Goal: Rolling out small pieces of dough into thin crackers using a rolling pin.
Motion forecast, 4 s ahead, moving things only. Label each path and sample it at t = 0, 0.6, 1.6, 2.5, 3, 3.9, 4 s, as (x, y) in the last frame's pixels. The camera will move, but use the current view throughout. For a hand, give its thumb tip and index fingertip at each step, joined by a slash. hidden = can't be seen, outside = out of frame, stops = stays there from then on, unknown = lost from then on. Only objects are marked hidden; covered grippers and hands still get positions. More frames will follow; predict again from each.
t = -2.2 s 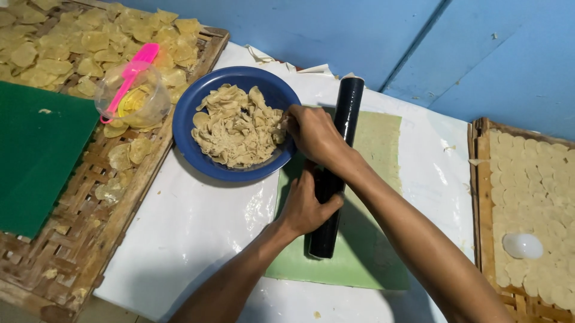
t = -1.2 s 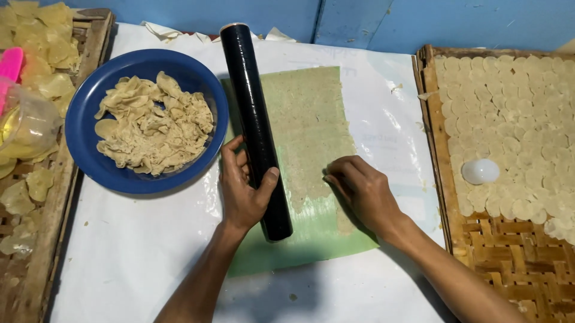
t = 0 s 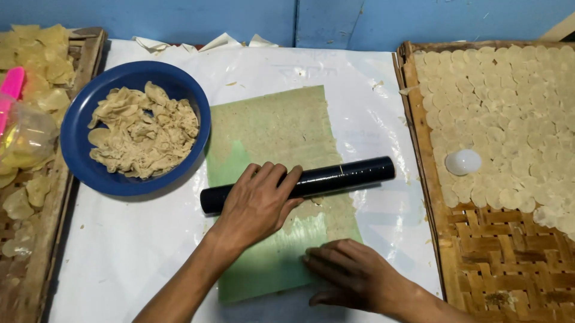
black rolling pin: (298, 185) (287, 180) (293, 200) (299, 235) (307, 263) (305, 273) (305, 274)
small piece of beige dough: hidden hidden hidden hidden (348, 254) (339, 270) (352, 265)
left hand: (299, 196)/(296, 165) (302, 172)/(288, 141) (311, 207)/(292, 171) (312, 250)/(290, 206) (307, 318)/(305, 275) (309, 289)/(300, 274) (309, 291)/(301, 273)
right hand: (311, 301)/(306, 260) (319, 155)/(326, 120) (332, 188)/(346, 150) (344, 235)/(352, 197) (358, 305)/(363, 265) (353, 290)/(343, 269) (358, 270)/(353, 257)

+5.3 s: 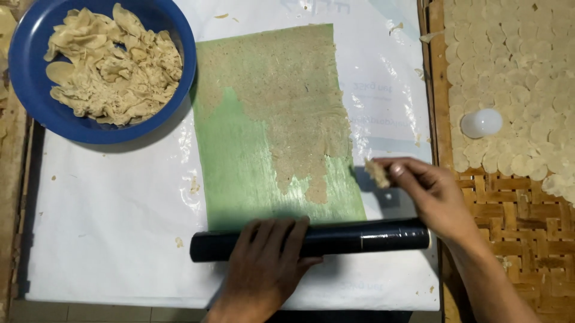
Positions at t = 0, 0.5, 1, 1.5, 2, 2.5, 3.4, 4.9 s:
black rolling pin: (310, 240) (273, 194) (280, 213) (272, 208) (286, 184) (302, 157) (295, 141) (312, 215)
small piece of beige dough: (376, 174) (358, 137) (301, 180) (325, 157) (328, 163) hidden hidden hidden
left hand: (323, 259)/(304, 217) (246, 192)/(281, 213) (272, 219)/(280, 217) (259, 213)/(277, 221) (290, 205)/(279, 177) (307, 170)/(304, 135) (313, 134)/(299, 92) (315, 267)/(313, 235)
right hand: (394, 173)/(376, 166) (365, 152)/(362, 139) (304, 194)/(300, 180) (334, 166)/(328, 152) (348, 190)/(331, 158) (357, 204)/(340, 173) (336, 109)/(347, 70) (372, 260)/(382, 226)

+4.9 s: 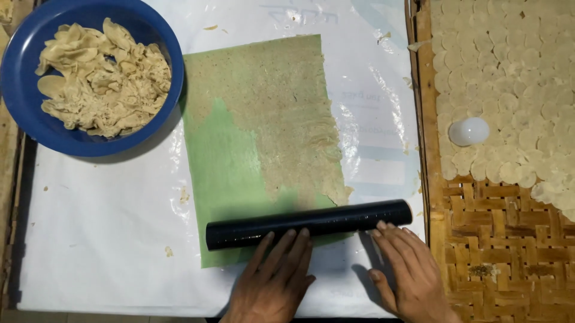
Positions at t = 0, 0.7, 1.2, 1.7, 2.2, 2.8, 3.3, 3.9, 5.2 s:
black rolling pin: (309, 224) (276, 153) (288, 174) (331, 209) (290, 194) (349, 216) (267, 185) (240, 191) (241, 192)
left hand: (313, 277)/(310, 244) (284, 164)/(258, 141) (273, 204)/(238, 169) (326, 258)/(303, 217) (293, 239)/(268, 215) (370, 273)/(324, 233) (299, 254)/(259, 219) (275, 249)/(240, 219) (274, 247)/(238, 217)
right hand: (370, 269)/(379, 235) (272, 115)/(274, 94) (273, 157)/(265, 123) (364, 237)/(356, 201) (215, 197)/(209, 155) (357, 226)/(351, 186) (363, 170)/(346, 142) (363, 187)/(348, 149) (352, 129)/(354, 116)

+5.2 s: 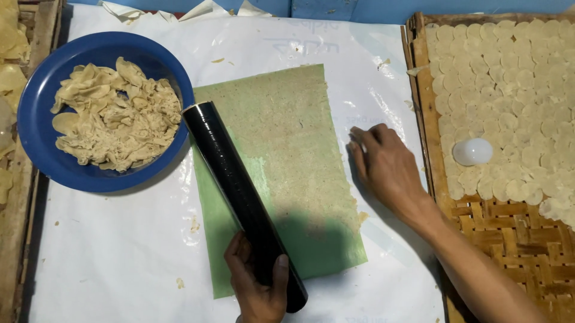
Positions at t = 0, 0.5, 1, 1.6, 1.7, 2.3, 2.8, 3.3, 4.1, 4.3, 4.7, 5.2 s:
black rolling pin: (246, 208) (245, 203) (250, 208) (299, 215) (299, 212) (318, 243) (321, 273) (226, 210) (240, 139) (233, 135) (228, 139) (226, 143)
left hand: (280, 262)/(244, 233) (280, 258)/(244, 230) (284, 268)/(248, 234) (293, 230)/(291, 197) (293, 227)/(290, 192) (326, 316)/(313, 263) (310, 288)/(311, 253) (233, 246)/(218, 203) (234, 171)/(234, 167) (232, 178)/(232, 180) (227, 179)/(231, 187) (230, 176)/(227, 192)
right hand: (353, 144)/(355, 131) (362, 182)/(352, 174) (326, 212)/(326, 211) (347, 197)/(349, 172) (327, 187)/(332, 148) (358, 264)/(362, 218) (337, 301)/(331, 290) (321, 262)/(315, 252) (108, 119)/(103, 110) (114, 99)/(102, 92) (150, 108)/(140, 109) (161, 112)/(160, 109)

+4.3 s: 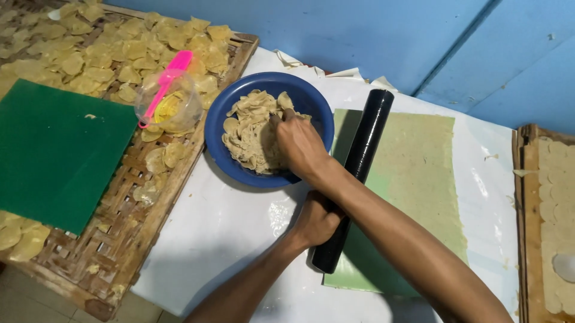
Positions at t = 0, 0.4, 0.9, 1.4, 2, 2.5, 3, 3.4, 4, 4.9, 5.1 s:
black rolling pin: (353, 179) (353, 181) (354, 183) (351, 191) (350, 188) (355, 187) (411, 234) (404, 243) (397, 241) (399, 280) (403, 285)
light green mat with thin dough layer: (395, 199) (395, 199) (395, 199) (395, 199) (395, 199) (395, 199) (407, 202) (398, 189) stops
small lump of beige dough: hidden hidden hidden (284, 169) (455, 261) (435, 264) (433, 264) hidden hidden hidden hidden
left hand: (340, 213)/(340, 215) (341, 212)/(342, 219) (348, 209)/(341, 221) (345, 204)/(346, 198) (353, 206)/(350, 191) (356, 208)/(354, 190) (395, 257)/(398, 215) (398, 247)/(401, 222) (411, 246)/(402, 206) outside/(397, 291) (399, 318)/(405, 280)
right hand: (281, 129)/(274, 123) (302, 142)/(292, 141) (310, 146)/(306, 145) (304, 176)/(283, 156) (460, 266)/(455, 256) (445, 284)/(435, 269) (450, 308)/(446, 291) (441, 254)/(440, 243) (432, 223)/(448, 189) (433, 307)/(449, 273) (441, 316)/(453, 279)

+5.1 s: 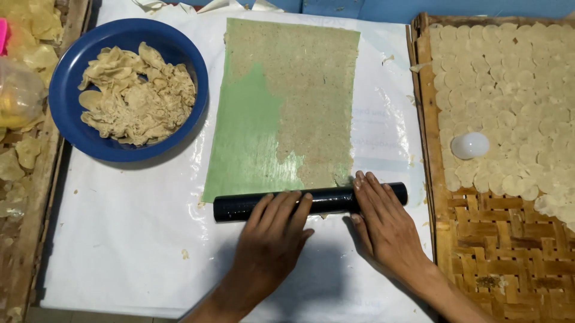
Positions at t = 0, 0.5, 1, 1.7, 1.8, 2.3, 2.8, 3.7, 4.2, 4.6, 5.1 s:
black rolling pin: (311, 201) (307, 176) (311, 215) (318, 254) (317, 256) (322, 246) (321, 245) (311, 162) (309, 157) (314, 174) (318, 194)
thin scrap of beige dough: hidden (321, 195) (321, 213) (322, 240) (325, 242) (336, 162) (338, 164) hidden hidden hidden hidden
left hand: (311, 232)/(307, 196) (305, 153)/(286, 124) (305, 232)/(291, 192) (295, 266)/(302, 240) (298, 269)/(304, 245) (301, 261)/(308, 236) (308, 255)/(307, 229) (307, 173)/(310, 143) (319, 144)/(307, 113) (316, 191)/(301, 143) (307, 233)/(302, 196)
right hand: (351, 217)/(357, 180) (354, 144)/(363, 122) (369, 223)/(384, 185) (331, 245)/(320, 232) (331, 243)/(321, 234) (341, 172)/(342, 155) (344, 173)/(345, 157) (363, 143)/(364, 141) (363, 124)/(375, 92) (369, 168)/(380, 128) (369, 220)/(378, 183)

